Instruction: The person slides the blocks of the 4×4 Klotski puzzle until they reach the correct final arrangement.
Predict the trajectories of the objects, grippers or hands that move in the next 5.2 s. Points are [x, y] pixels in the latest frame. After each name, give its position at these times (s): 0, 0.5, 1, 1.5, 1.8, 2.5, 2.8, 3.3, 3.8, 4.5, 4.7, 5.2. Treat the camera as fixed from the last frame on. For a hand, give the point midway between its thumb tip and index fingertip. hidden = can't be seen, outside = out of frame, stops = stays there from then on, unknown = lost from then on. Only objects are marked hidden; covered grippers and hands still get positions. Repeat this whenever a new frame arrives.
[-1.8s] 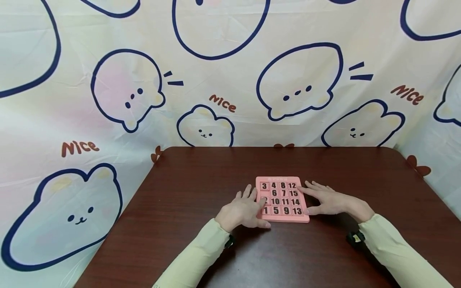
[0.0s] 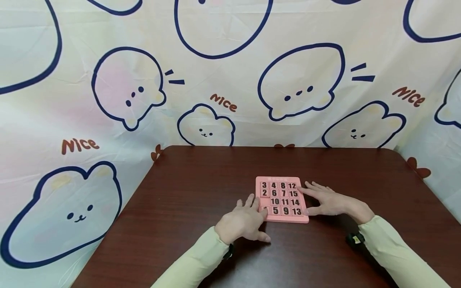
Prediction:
pink number 5 tile: [276, 210] [276, 210] [276, 210] [276, 211] [273, 210] [266, 210] hidden hidden hidden hidden hidden hidden
pink number 9 tile: [286, 211] [286, 211] [286, 211] [286, 211] [286, 211] [286, 211] [286, 211] [285, 211] [281, 211] [275, 211] stops

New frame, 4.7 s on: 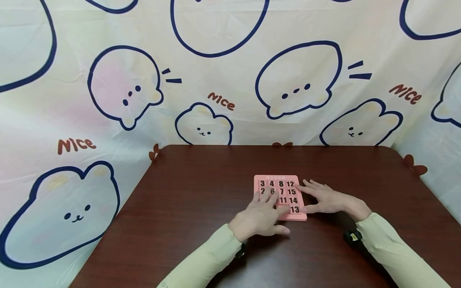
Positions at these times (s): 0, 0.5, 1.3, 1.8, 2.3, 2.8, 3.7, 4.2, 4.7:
pink number 13 tile: [295, 210] [295, 210] [286, 209] stops
left hand: [285, 219] [293, 222] [283, 221] [278, 221] [283, 208] [288, 207] [287, 212] [288, 218] [290, 218]

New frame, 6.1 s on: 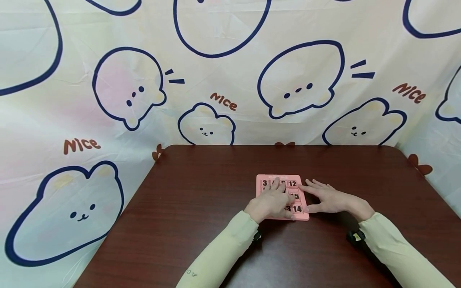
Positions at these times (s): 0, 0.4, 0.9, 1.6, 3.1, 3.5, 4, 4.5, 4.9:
pink number 8 tile: [283, 183] [283, 183] [283, 183] [283, 183] [283, 183] [285, 183] [285, 184] [287, 184] [293, 184]
left hand: [291, 211] [291, 214] [291, 197] [292, 200] [281, 193] [288, 193] [285, 192] [287, 192] [292, 192]

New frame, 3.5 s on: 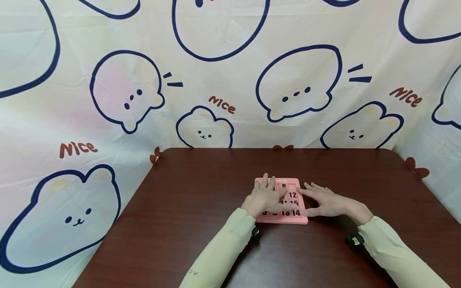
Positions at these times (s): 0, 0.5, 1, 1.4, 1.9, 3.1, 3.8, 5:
pink number 4 tile: hidden hidden hidden hidden [272, 186] [278, 187] stops
left hand: [287, 196] [284, 195] [285, 195] [291, 195] [272, 187] [276, 194] [281, 192] unknown

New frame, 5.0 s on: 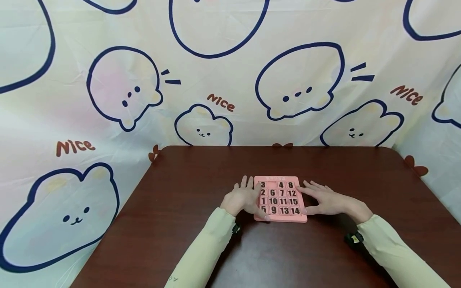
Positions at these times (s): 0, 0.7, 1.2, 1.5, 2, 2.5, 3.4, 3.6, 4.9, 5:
pink number 1 tile: [264, 201] [264, 201] [264, 201] [264, 201] [264, 201] [264, 201] [264, 201] [264, 201] [264, 191] [264, 191]
pink number 3 tile: [263, 185] [270, 185] stops

